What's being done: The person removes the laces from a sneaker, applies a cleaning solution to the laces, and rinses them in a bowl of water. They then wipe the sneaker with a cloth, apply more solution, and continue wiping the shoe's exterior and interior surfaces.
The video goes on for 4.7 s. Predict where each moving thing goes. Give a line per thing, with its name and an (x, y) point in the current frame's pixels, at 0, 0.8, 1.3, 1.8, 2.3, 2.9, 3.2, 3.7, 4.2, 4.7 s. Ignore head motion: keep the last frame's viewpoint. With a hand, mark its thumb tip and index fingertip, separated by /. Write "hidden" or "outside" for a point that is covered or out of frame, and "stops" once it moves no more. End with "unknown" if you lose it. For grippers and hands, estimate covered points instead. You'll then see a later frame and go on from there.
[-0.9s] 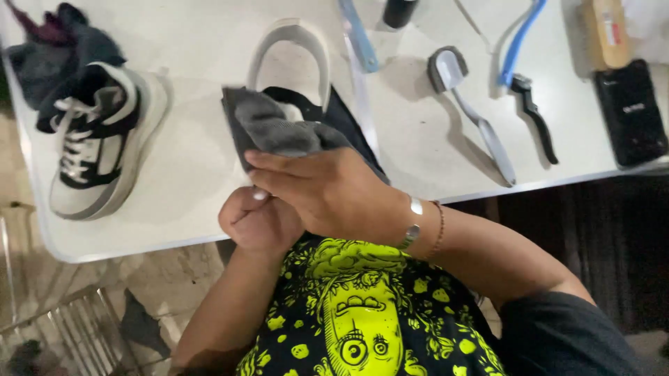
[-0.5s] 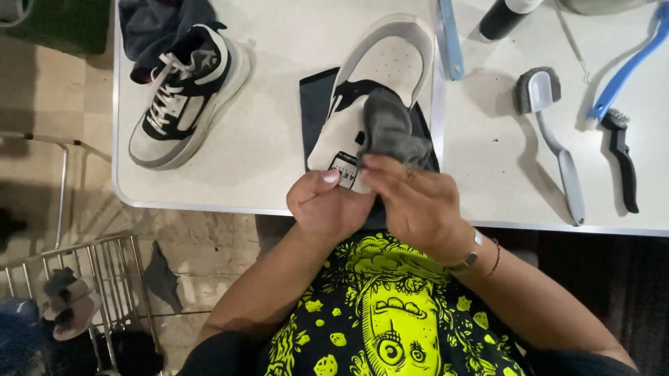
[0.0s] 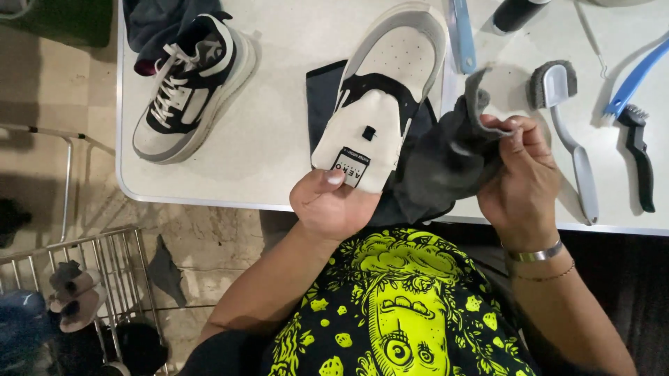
unlaced white and black sneaker: (377, 98) (383, 90) (386, 89) (377, 100) (367, 93) (363, 89) (364, 112) (344, 162) (339, 168) (339, 160)
gray cleaning cloth: (452, 155) (371, 121) (366, 115) (448, 162) (387, 146) (372, 189) (467, 173) (476, 167) (460, 168) (458, 170)
left hand: (339, 174)/(367, 103) (361, 186)/(379, 155) (351, 178)/(372, 129) (334, 178)/(359, 117) (326, 169)/(357, 124) (327, 163)/(362, 138) (324, 177)/(330, 124) (331, 192)/(361, 175) (368, 231)/(365, 222) (337, 164)/(331, 155)
right hand: (512, 130)/(509, 131) (372, 166)/(367, 138) (368, 164)/(364, 147) (456, 128)/(460, 120) (376, 174)/(361, 167) (382, 204)/(364, 216) (490, 156)/(483, 144) (523, 139)/(511, 124) (498, 144)/(488, 129) (492, 145)/(487, 132)

